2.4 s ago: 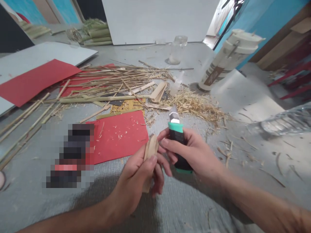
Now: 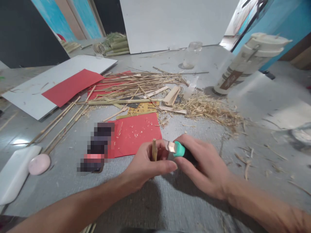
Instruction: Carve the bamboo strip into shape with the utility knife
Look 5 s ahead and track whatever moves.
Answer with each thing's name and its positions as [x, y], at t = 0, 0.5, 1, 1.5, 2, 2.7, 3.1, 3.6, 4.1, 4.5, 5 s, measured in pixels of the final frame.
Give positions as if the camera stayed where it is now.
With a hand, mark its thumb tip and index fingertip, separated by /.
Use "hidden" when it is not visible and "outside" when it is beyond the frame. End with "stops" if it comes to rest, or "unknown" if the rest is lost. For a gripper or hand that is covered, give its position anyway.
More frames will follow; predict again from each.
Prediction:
black and green utility knife: [184, 152] [182, 156] [181, 160] [182, 161] [182, 159] [181, 158] [183, 155] [182, 158] [183, 155] [186, 147] [186, 149]
short pointed bamboo strip: [155, 153] [153, 153] [154, 158] [156, 158] [157, 156] [156, 155] [156, 156] [156, 156] [156, 155] [150, 151] [150, 163]
left hand: [182, 168]/[165, 161] [182, 164]/[161, 160] [185, 167]/[163, 164] [190, 174]/[166, 166] [190, 165]/[162, 168] [189, 166]/[164, 163] [181, 150]/[159, 167] [186, 165]/[163, 164] [186, 157]/[160, 162] [173, 147]/[159, 161] [166, 150]/[154, 169]
right hand: [173, 156]/[177, 158] [172, 159]/[176, 161] [172, 165]/[179, 167] [173, 167]/[181, 168] [174, 164]/[184, 166] [174, 161]/[181, 165] [175, 157]/[184, 162] [175, 161]/[183, 166] [176, 159]/[185, 162] [176, 148]/[186, 155] [176, 151]/[182, 155]

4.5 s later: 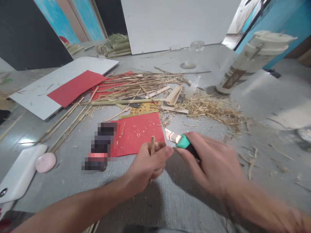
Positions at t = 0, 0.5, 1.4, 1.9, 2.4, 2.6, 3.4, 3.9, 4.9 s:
black and green utility knife: [188, 146] [188, 148] [182, 155] [185, 158] [186, 165] [189, 169] [192, 170] [192, 172] [189, 166]
short pointed bamboo strip: [153, 150] [153, 161] [158, 153] [159, 153] [158, 153] [159, 153] [159, 152] [159, 151] [156, 148]
left hand: [175, 145]/[161, 160] [169, 149]/[157, 167] [187, 161]/[172, 163] [188, 162]/[165, 164] [192, 171]/[166, 164] [190, 165]/[168, 162] [177, 152]/[168, 161] [176, 154]/[169, 159] [169, 143]/[158, 159]
right hand: [178, 147]/[188, 154] [178, 150]/[184, 154] [173, 158]/[179, 160] [169, 167]/[177, 169] [174, 176]/[195, 185] [177, 174]/[196, 192] [178, 168]/[189, 184] [178, 167]/[190, 186] [173, 159]/[194, 182]

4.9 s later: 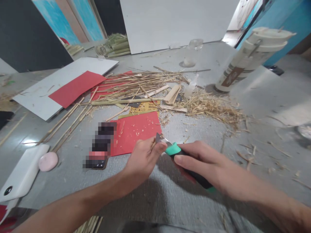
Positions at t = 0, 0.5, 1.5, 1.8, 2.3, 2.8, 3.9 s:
black and green utility knife: [185, 164] [191, 166] [190, 167] [191, 168] [192, 170] [194, 171] [192, 167]
left hand: [166, 141]/[156, 157] [174, 145]/[164, 157] [171, 145]/[158, 159] [172, 149]/[159, 159] [172, 150]/[162, 158] [171, 147]/[162, 157] [165, 139]/[159, 158]
right hand: [169, 157]/[190, 179] [175, 160]/[186, 176] [174, 160]/[194, 182] [175, 164]/[194, 185] [173, 163]/[191, 185] [174, 163]/[186, 181] [172, 153]/[197, 187]

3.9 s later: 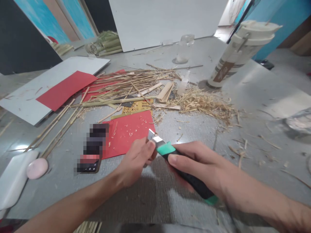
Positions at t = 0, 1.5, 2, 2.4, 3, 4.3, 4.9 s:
black and green utility knife: [182, 167] [189, 138] [188, 137] [183, 133] [176, 143] [169, 156] [172, 154]
short pointed bamboo strip: [148, 144] [144, 153] [144, 157] [144, 157] [146, 146] [148, 149] [149, 148]
left hand: [156, 139]/[152, 158] [150, 138]/[148, 162] [150, 136]/[151, 157] [151, 135]/[151, 156] [164, 149]/[156, 151] [169, 157]/[156, 154] [171, 148]/[156, 156]
right hand: [161, 154]/[188, 186] [180, 126]/[183, 147] [175, 127]/[176, 141] [176, 125]/[176, 136] [167, 145]/[175, 153] [162, 162]/[171, 166] [163, 158]/[172, 162]

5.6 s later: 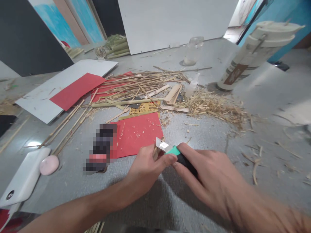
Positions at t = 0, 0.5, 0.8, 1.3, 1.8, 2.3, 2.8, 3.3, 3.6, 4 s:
black and green utility knife: [181, 158] [180, 158] [180, 158] [180, 155] [182, 152] [190, 140] [189, 142] [188, 144] [185, 142] [189, 149]
short pointed bamboo strip: [156, 153] [156, 153] [156, 154] [156, 151] [157, 151] [150, 150] [152, 154] [156, 154] [157, 157] [160, 155]
left hand: [179, 154]/[168, 162] [179, 153]/[161, 164] [177, 153]/[164, 164] [179, 148]/[165, 161] [173, 146]/[158, 163] [166, 138]/[153, 156] [165, 138]/[156, 157] [160, 142]/[163, 156] [163, 142]/[163, 153] [168, 152]/[165, 156]
right hand: [173, 161]/[182, 166] [176, 159]/[182, 165] [176, 160]/[183, 167] [172, 157]/[181, 164] [175, 156]/[184, 159] [180, 143]/[195, 154] [181, 147]/[196, 156] [178, 149]/[193, 157] [178, 146]/[183, 153] [178, 156]/[188, 154]

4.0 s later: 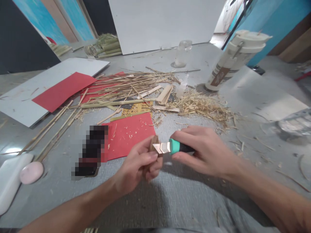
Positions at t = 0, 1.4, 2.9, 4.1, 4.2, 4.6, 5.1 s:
black and green utility knife: [179, 147] [173, 150] [180, 139] [174, 153] [174, 155] [175, 154] [172, 153]
short pointed bamboo strip: [151, 154] [147, 151] [147, 150] [143, 155] stops
left hand: [159, 151]/[156, 155] [172, 156]/[151, 162] [170, 151]/[146, 161] [172, 160]/[140, 164] [174, 163]/[143, 166] [173, 160]/[144, 168] [165, 151]/[150, 164]
right hand: [168, 154]/[178, 152] [167, 155]/[176, 155] [171, 143]/[181, 145] [167, 158]/[175, 156] [167, 160]/[173, 157] [166, 160]/[174, 157] [163, 158]/[171, 154]

